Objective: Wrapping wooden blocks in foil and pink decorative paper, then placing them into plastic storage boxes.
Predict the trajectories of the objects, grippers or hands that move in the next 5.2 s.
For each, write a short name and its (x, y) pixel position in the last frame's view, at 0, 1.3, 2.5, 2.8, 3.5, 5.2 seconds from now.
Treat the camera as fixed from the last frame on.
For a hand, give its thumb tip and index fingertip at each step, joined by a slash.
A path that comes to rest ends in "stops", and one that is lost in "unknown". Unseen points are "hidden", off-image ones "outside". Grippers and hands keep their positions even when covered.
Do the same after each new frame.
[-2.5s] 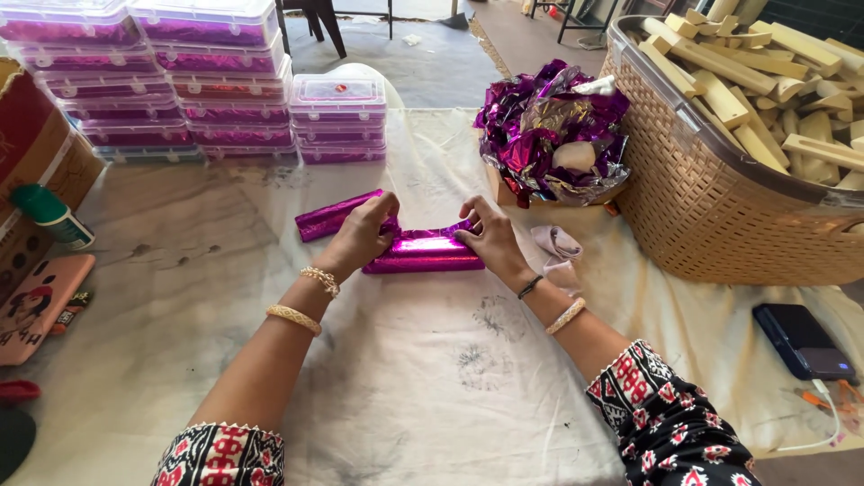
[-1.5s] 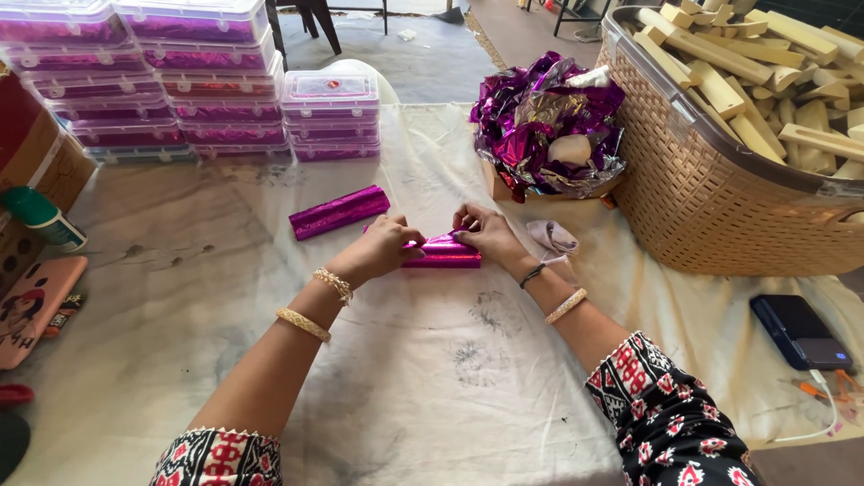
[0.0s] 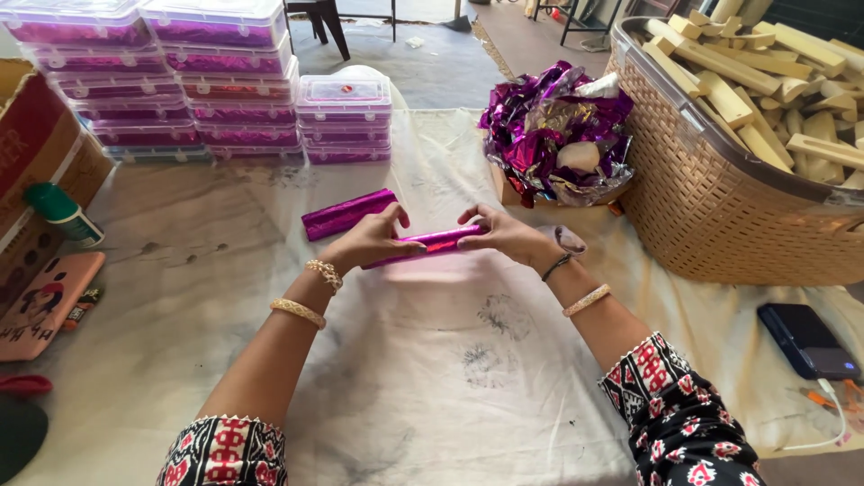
pink foil-wrapped block: (425, 246) (394, 232) (366, 238) stops
left hand: (423, 253)/(405, 227) (382, 227)/(349, 231) outside outside outside outside
right hand: (458, 248)/(457, 225) (421, 219)/(420, 206) (423, 210)/(418, 212) (422, 214)/(417, 215) (422, 216)/(418, 214) (428, 219)/(421, 215)

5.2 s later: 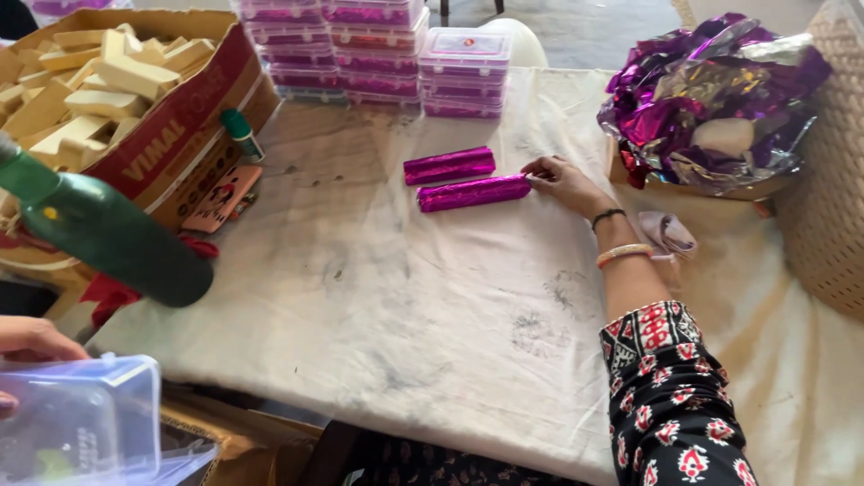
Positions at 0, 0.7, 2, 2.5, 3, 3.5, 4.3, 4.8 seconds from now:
clear plastic hinged box: (81, 421) (469, 256) (531, 247) (530, 248) (535, 243) (534, 244) (535, 235) (548, 236)
pale pink cloth strip: (667, 235) (667, 235) (651, 240) (557, 137) (644, 131) (643, 150) (640, 200) (640, 200)
left hand: (27, 403)/(97, 362) (433, 269)/(463, 220) (501, 188)/(497, 170) (503, 187)/(501, 151) (497, 184)/(496, 145) (514, 184)/(510, 168) (497, 178)/(486, 162) (474, 180)/(470, 156)
right hand: (529, 179)/(524, 174) (555, 134)/(539, 146) (640, 238)/(640, 203) (555, 168)/(555, 151) (618, 155)/(614, 146) (581, 189)/(557, 186) (608, 189)/(617, 180) (599, 165)/(611, 155)

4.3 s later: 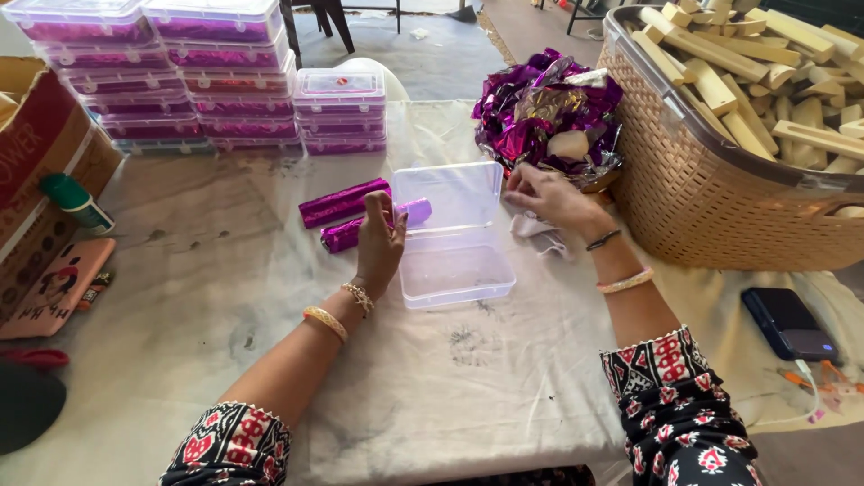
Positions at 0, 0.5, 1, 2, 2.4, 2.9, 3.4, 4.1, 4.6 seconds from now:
pink foil-wrapped block: (359, 231) (359, 231) (385, 221) (458, 257) (468, 254) (467, 254) (456, 258) (464, 253) (462, 252)
clear plastic hinged box: (455, 261) (464, 254) (470, 250) (522, 255) (534, 261) (525, 247) stops
left hand: (404, 212)/(390, 199) (381, 217)/(372, 194) (382, 239)/(368, 219) (442, 270)/(423, 251) (455, 269)/(440, 253) (463, 269)/(448, 251) (434, 275)/(443, 242) (448, 262)/(449, 242) (439, 271)/(438, 250)
right hand: (505, 206)/(509, 196) (491, 185)/(498, 175) (489, 189)/(504, 169) (486, 208)/(484, 213) (487, 223)/(488, 233) (489, 269)/(482, 242) (494, 266)/(486, 243) (504, 258)/(494, 237) (502, 259)/(492, 238)

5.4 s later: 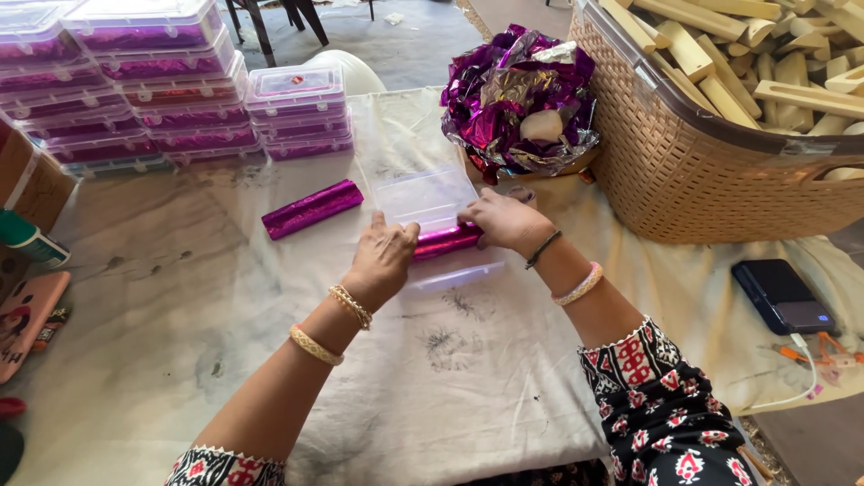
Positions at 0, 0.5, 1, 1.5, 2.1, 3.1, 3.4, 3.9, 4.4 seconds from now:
pink foil-wrapped block: (435, 243) (422, 238) (421, 238) (417, 241) (419, 243) (407, 245) stops
pink foil-wrapped block: (312, 208) (312, 208) (312, 208) (312, 208) (322, 209) (408, 209) (406, 208) (396, 215) (386, 231)
left hand: (390, 251)/(401, 239) (382, 242)/(393, 222) (383, 243)/(388, 229) (335, 210)/(322, 186) (315, 220)/(311, 205) (406, 226)/(400, 200) (403, 225)/(394, 195) (395, 215)/(392, 201) (397, 222)/(387, 210)
right hand: (481, 250)/(461, 225) (473, 244)/(458, 216) (476, 245)/(463, 219) (471, 248)/(459, 221) (459, 238)/(457, 212) (433, 204)/(445, 179) (435, 207)/(454, 174) (428, 219)/(430, 192) (421, 225)/(421, 216)

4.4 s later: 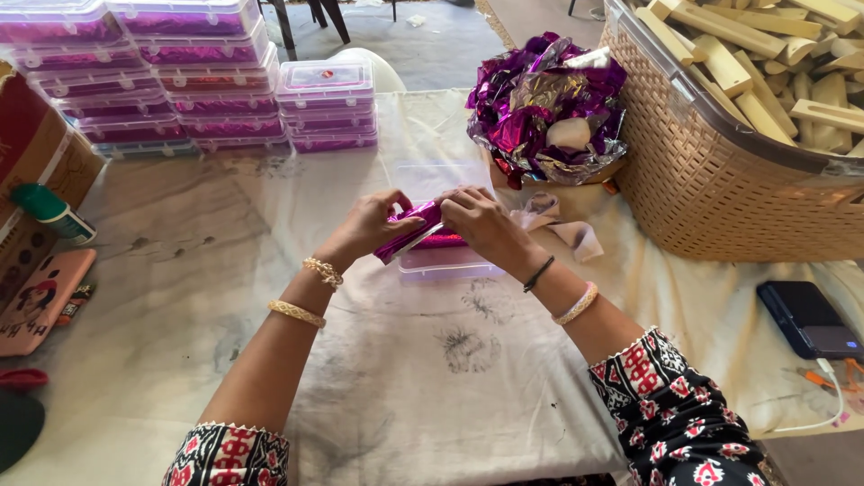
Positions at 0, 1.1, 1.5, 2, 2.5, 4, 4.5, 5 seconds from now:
pink foil-wrapped block: (444, 240) (444, 240) (444, 240) (444, 240) (444, 240) (444, 240) (428, 224) (425, 224)
pink foil-wrapped block: (417, 225) (428, 227) (433, 226) (455, 245) (452, 249) (427, 247) stops
clear plastic hinged box: (451, 254) (451, 254) (451, 254) (451, 254) (451, 254) (427, 229) stops
left hand: (419, 219)/(409, 207) (413, 239)/(412, 217) (418, 240)/(414, 221) (444, 261)/(453, 226) (439, 263)/(449, 234) (353, 168)/(372, 165) (408, 248)/(403, 222) (403, 252)/(402, 225)
right hand: (444, 223)/(445, 214) (446, 227)/(452, 212) (457, 239)/(446, 213) (488, 257)/(484, 228) (486, 260)/(475, 232) (482, 209)/(486, 197) (461, 229)/(467, 213) (460, 265)/(457, 235)

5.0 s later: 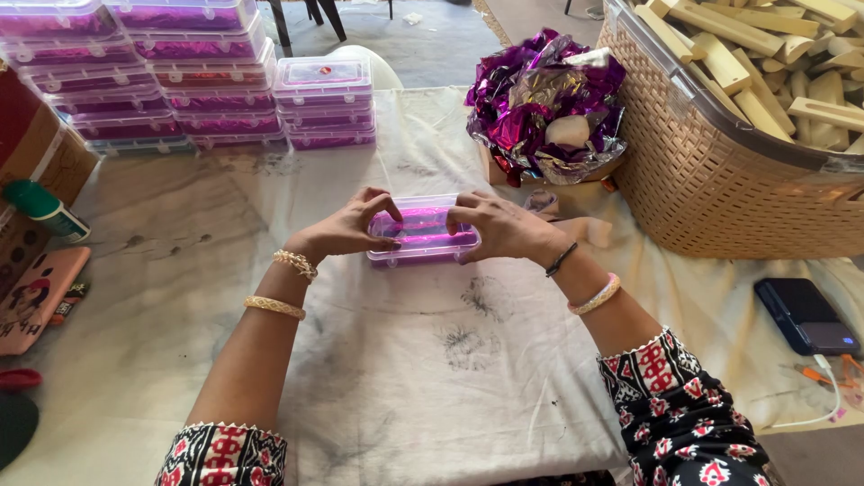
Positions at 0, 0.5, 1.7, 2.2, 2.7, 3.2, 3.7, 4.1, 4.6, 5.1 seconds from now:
pink foil-wrapped block: (423, 220) (425, 221) (444, 169) (418, 65) hidden hidden hidden hidden hidden hidden
pink foil-wrapped block: (424, 243) (423, 243) (418, 205) (373, 110) hidden hidden hidden hidden hidden hidden
clear plastic hinged box: (424, 229) (422, 231) (423, 196) (382, 98) (333, 61) stops
left hand: (400, 250)/(399, 223) (400, 249)/(400, 223) (422, 228)/(438, 206) (376, 132)/(394, 112) (329, 78)/(339, 65) (383, 129)/(375, 127) (431, 240)/(430, 220) stops
right hand: (458, 263)/(454, 232) (458, 258)/(454, 235) (471, 195)/(474, 190) (460, 206)/(450, 208) (450, 216)/(445, 215) (444, 220)/(443, 216) (443, 234)/(446, 218) (541, 106)/(541, 107) outside/(762, 3) (809, 156)/(834, 115)

